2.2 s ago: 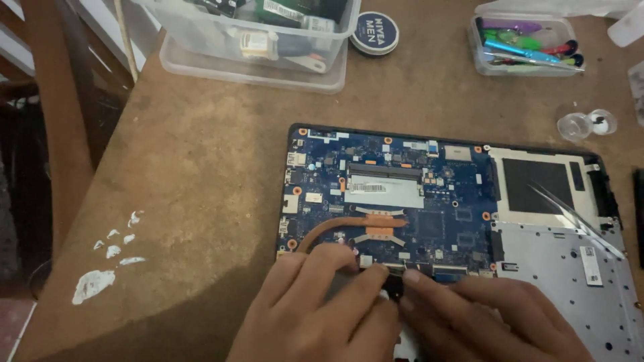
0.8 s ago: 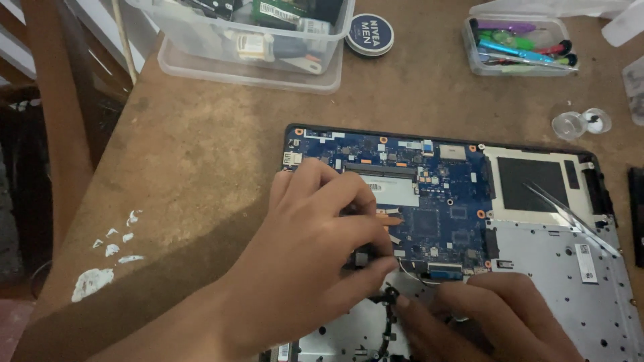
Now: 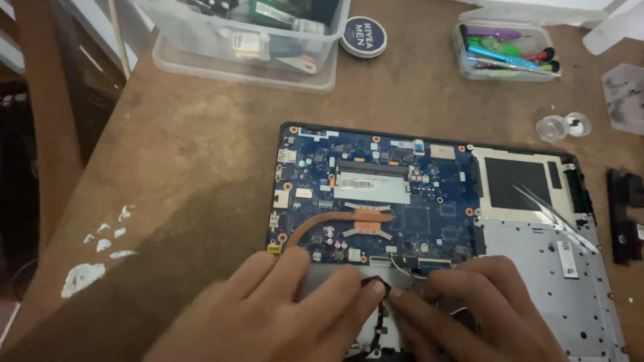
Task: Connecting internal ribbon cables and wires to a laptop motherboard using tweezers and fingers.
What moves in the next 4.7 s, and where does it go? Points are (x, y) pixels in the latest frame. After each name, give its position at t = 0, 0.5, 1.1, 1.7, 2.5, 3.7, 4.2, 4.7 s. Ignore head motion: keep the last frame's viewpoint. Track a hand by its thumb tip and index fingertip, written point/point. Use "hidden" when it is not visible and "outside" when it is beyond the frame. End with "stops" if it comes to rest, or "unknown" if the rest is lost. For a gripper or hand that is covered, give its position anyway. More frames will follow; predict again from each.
black ribbon cable: (379, 285) (383, 274) (388, 273) (390, 281) (390, 276) stops
left hand: (373, 308)/(353, 309) (385, 303)/(385, 288) (380, 301)/(377, 278) (383, 293)/(372, 285) (375, 305)/(385, 277) (366, 291)/(385, 264) (365, 300)/(381, 266) (376, 295)/(386, 266)
right hand: (401, 325)/(394, 291) (396, 325)/(392, 293) (398, 330)/(393, 290) (392, 332)/(395, 292) (399, 335)/(393, 284) (406, 319)/(393, 281) (392, 322)/(388, 297) (390, 335)/(383, 292)

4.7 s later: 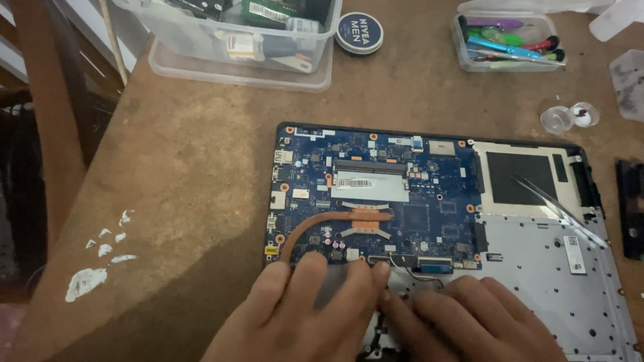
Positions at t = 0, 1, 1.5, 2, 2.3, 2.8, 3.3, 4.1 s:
black ribbon cable: (386, 276) (381, 274) (379, 274) (383, 276) (381, 274) (383, 274) (386, 276) (383, 289)
left hand: (371, 297)/(381, 267) (375, 311)/(379, 283) (372, 307)/(379, 283) (352, 267)/(372, 249) (337, 268)/(372, 255) (369, 273)/(345, 286) (377, 278)/(349, 296) (363, 270)/(366, 269)
right hand: (389, 336)/(380, 293) (405, 311)/(399, 279) (408, 318)/(393, 280) (411, 314)/(393, 279) (400, 316)/(390, 278) (401, 310)/(390, 278) (400, 319)/(389, 277) (416, 322)/(413, 302)

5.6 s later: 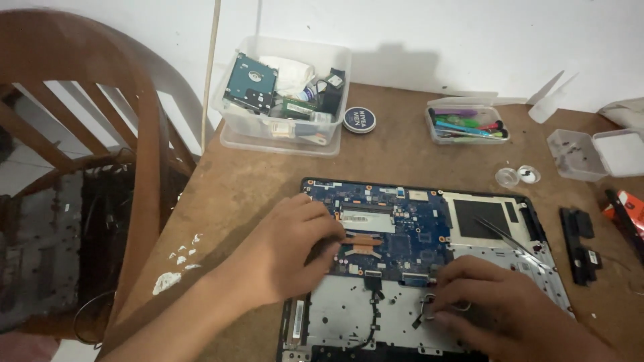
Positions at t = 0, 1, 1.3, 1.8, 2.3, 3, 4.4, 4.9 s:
thin black and white wires: (428, 300) (432, 307) (431, 307) (424, 315) (424, 315) (424, 315) hidden hidden
metal tweezers: (514, 244) (514, 244) (514, 244) (513, 243) (511, 242) (565, 213) hidden (566, 224)
left hand: (335, 244)/(342, 242) (338, 241)/(343, 240) (337, 244)/(341, 240) (278, 214)/(304, 184) (313, 194)/(312, 177) (344, 233)/(330, 171) (347, 245)/(350, 190) (351, 275)/(354, 196)
right hand: (438, 321)/(431, 317) (458, 320)/(439, 315) (459, 320)/(439, 316) (467, 267)/(451, 237) (499, 240)/(506, 214) (570, 220)/(571, 218) (487, 225)/(489, 226) (466, 263)/(460, 227)

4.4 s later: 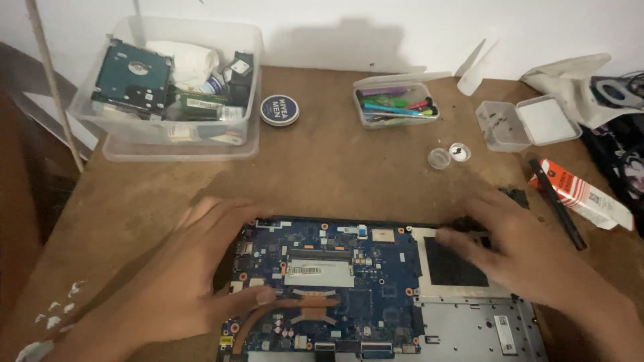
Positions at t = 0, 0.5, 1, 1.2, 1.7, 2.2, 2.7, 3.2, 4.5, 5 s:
left hand: (273, 288)/(275, 213) (282, 323)/(281, 220) (259, 295)/(254, 200) (256, 296)/(261, 212) (242, 266)/(253, 211) (244, 270)/(257, 224) (243, 271)/(254, 225) (238, 262)/(249, 206) (249, 263)/(255, 221) (247, 241)/(249, 218)
right hand: (443, 234)/(446, 233) (423, 280)/(415, 238) (430, 275)/(420, 239) (428, 271)/(413, 238) (437, 272)/(422, 230) (434, 273)/(428, 234) (458, 277)/(440, 235) (514, 256)/(501, 240) (506, 264)/(509, 242) unknown

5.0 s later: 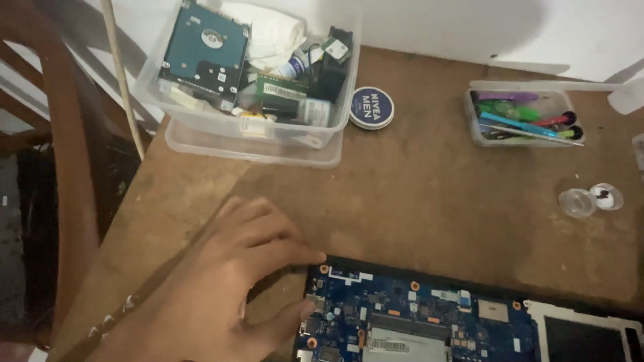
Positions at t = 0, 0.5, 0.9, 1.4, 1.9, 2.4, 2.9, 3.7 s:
hard drive with teal circuit board: (205, 52) (205, 52) (205, 52) (205, 52) (205, 52) (205, 52) (211, 26) outside
left hand: (325, 305)/(328, 266) (308, 276)/(288, 250) (284, 258)/(247, 238) (253, 195)/(219, 220) (232, 179)/(202, 215) (180, 84)/(178, 60) (254, 52)/(169, 11) (201, 0)/outside

